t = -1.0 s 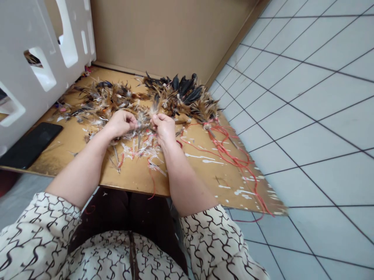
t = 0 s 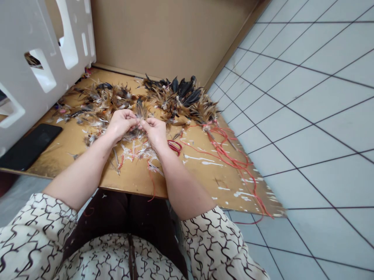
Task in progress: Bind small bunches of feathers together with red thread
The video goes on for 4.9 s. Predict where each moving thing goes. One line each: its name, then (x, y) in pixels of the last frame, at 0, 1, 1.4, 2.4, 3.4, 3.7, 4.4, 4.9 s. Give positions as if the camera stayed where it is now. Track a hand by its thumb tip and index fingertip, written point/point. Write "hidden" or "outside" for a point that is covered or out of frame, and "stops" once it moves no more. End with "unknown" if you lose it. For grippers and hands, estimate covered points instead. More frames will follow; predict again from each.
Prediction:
small bunch of brown and dark feathers: (140, 112) (150, 111) (148, 111) (153, 109) (154, 109) (155, 108) (147, 108) (146, 109)
left hand: (146, 120)/(136, 120) (132, 123)/(138, 122) (133, 124)/(136, 125) (143, 135)/(140, 135) (131, 126)/(134, 131) (141, 113)/(137, 114) (149, 116)/(142, 115) (146, 118)/(141, 117)
right hand: (140, 120)/(140, 126) (147, 119)/(148, 125) (145, 119)/(146, 124) (150, 114)/(151, 118) (149, 114)/(153, 120) (149, 113)/(152, 120) (142, 115)/(144, 122) (143, 116)/(143, 123)

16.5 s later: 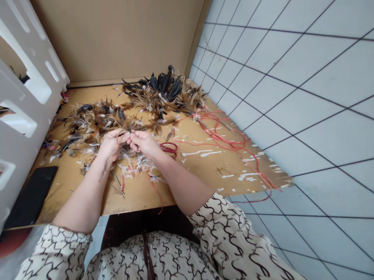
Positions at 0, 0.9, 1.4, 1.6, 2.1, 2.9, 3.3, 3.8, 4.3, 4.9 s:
small bunch of brown and dark feathers: (125, 124) (139, 129) (140, 127) (139, 127) (141, 127) stops
left hand: (134, 134)/(126, 139) (138, 139)/(134, 142) (139, 137)/(134, 142) (137, 137)/(131, 143) (141, 136)/(137, 142) (138, 135)/(137, 140) stops
right hand: (125, 131)/(128, 142) (129, 134)/(136, 137) (127, 129)/(134, 137) (127, 131)/(132, 138) (131, 125)/(138, 135) (134, 123)/(141, 133) (132, 124)/(139, 134) (131, 124)/(139, 135) (133, 123)/(136, 135) (130, 127)/(137, 134)

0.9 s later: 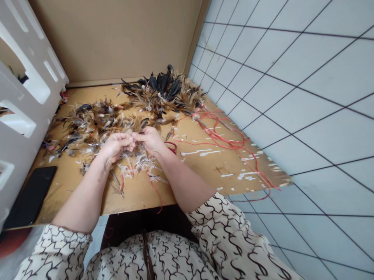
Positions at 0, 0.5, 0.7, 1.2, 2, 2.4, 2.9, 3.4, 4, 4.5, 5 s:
left hand: (137, 139)/(133, 141) (138, 136)/(134, 142) (136, 136)/(131, 143) (140, 136)/(137, 142) (138, 135)/(136, 139) (138, 135)/(135, 140) (138, 135)/(135, 140) (136, 134)/(133, 138) (135, 131)/(134, 137) (137, 134)/(134, 140) (137, 136)/(134, 139)
right hand: (128, 133)/(135, 137) (127, 129)/(133, 137) (126, 131)/(131, 137) (130, 125)/(137, 134) (133, 122)/(141, 133) (131, 123)/(139, 134) (131, 124)/(138, 135) (133, 123)/(136, 135) (130, 126)/(137, 134) (128, 128)/(134, 135) (130, 131)/(134, 132)

